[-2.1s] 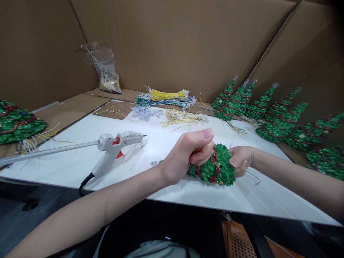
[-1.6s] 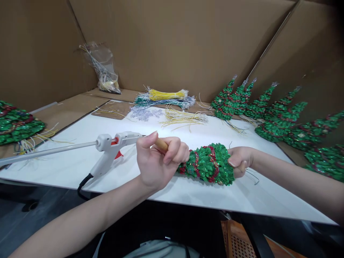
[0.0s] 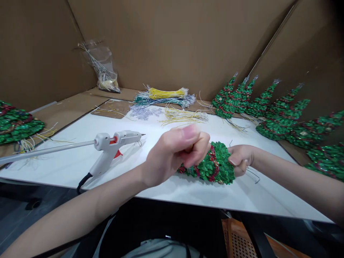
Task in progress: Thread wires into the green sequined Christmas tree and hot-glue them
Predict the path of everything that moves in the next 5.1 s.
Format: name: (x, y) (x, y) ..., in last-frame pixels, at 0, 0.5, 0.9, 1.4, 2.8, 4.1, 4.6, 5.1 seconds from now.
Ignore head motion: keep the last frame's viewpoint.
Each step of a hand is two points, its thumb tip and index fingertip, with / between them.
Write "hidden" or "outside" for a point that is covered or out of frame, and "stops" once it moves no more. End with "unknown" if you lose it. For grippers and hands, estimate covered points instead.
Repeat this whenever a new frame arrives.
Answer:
wooden-handled awl: (181, 162) (183, 164) (183, 162) (184, 162) (163, 145) (167, 145) (174, 145) (183, 144)
left hand: (210, 122)/(189, 165) (181, 160)/(179, 166) (180, 158)/(175, 164) (183, 160)/(180, 165) (164, 135)/(162, 158) (176, 128)/(166, 157) (183, 117)/(172, 153) (194, 111)/(180, 153)
right hand: (230, 163)/(243, 164) (229, 162)/(242, 163) (228, 163)/(237, 165) stops

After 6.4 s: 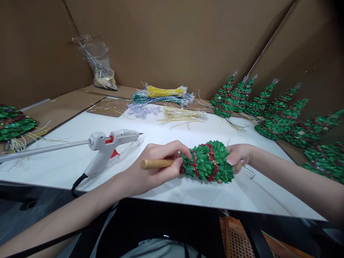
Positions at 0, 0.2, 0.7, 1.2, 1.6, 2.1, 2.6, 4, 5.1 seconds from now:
green Christmas tree with red garland: (204, 162) (205, 162) (208, 163) (211, 165) (205, 161) (201, 160) stops
wooden-handled awl: (163, 163) (169, 165) (182, 159) (200, 158) (186, 149) (156, 153) (180, 156) (185, 159) (184, 159)
left hand: (180, 160)/(189, 161) (182, 161)/(192, 162) (194, 163)/(198, 169) (199, 165)/(200, 172) (192, 158)/(197, 165) (180, 147)/(180, 155) (182, 157)/(180, 156) (174, 155)/(177, 162) (181, 159)/(183, 162)

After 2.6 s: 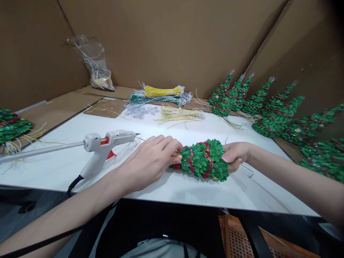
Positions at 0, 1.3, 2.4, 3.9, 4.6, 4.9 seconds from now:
left hand: (178, 157)/(176, 156) (170, 154)/(174, 162) (177, 158)/(180, 162) (181, 157)/(180, 163) stops

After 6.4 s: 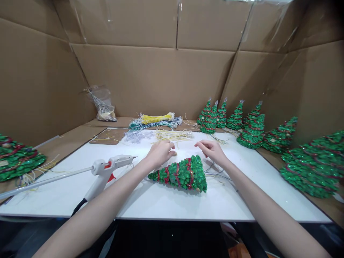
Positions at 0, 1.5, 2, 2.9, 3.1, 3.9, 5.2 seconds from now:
left hand: (176, 152)/(174, 151) (177, 149)/(179, 150) (175, 151)/(175, 154) (161, 183)/(170, 174) (161, 193)/(169, 176) (163, 200)/(171, 177) (153, 194)/(162, 179)
right hand: (197, 143)/(196, 148) (196, 145)/(202, 153) (197, 145)/(201, 152) (197, 147)/(189, 144) (193, 153)/(185, 147) (191, 155)/(180, 151) (180, 141)/(177, 142)

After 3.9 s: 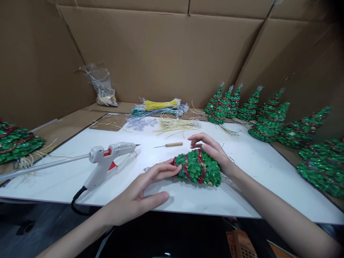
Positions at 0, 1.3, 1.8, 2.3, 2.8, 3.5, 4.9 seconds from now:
yellow LED wire: hidden hidden (176, 123) (180, 125) (181, 128) (188, 126) (190, 138)
left hand: (168, 194)/(178, 169) (158, 186)/(168, 171) (157, 173)/(168, 164) (183, 131)/(182, 126) (156, 137)/(156, 138) (180, 133)/(185, 112) (184, 139)/(188, 144)
right hand: (202, 145)/(189, 141) (186, 130)/(182, 131) (188, 118)/(187, 123) (187, 117)/(185, 125) (206, 126)/(207, 128) (199, 127)/(203, 132) (197, 138)/(199, 142)

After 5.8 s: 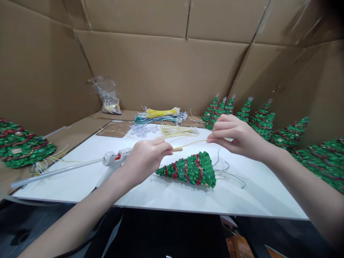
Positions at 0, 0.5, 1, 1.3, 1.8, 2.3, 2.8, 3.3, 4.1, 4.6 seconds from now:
green Christmas tree with red garland: (190, 170) (190, 170) (190, 170) (190, 173) (188, 171) (192, 174) (192, 178) (191, 172) stops
yellow LED wire: (192, 143) (182, 123) (140, 160) (133, 164) (128, 170) (129, 187) (119, 181) (119, 186) (122, 188) (119, 189)
left hand: (170, 151)/(172, 154) (166, 148)/(165, 154) (172, 161)/(168, 159) (172, 158)/(168, 160) (173, 163)/(171, 166) (176, 174)/(176, 177) (169, 164)/(168, 163) (169, 164)/(171, 162) (169, 164)/(171, 163) (167, 165)/(170, 165)
right hand: (209, 139)/(212, 146) (213, 139)/(203, 134) (204, 166)/(201, 158) (206, 175)/(201, 158) (210, 184)/(199, 153) (214, 190)/(204, 158) (215, 195)/(209, 167) (208, 188)/(206, 168) (211, 183)/(209, 151) (207, 191)/(201, 155)

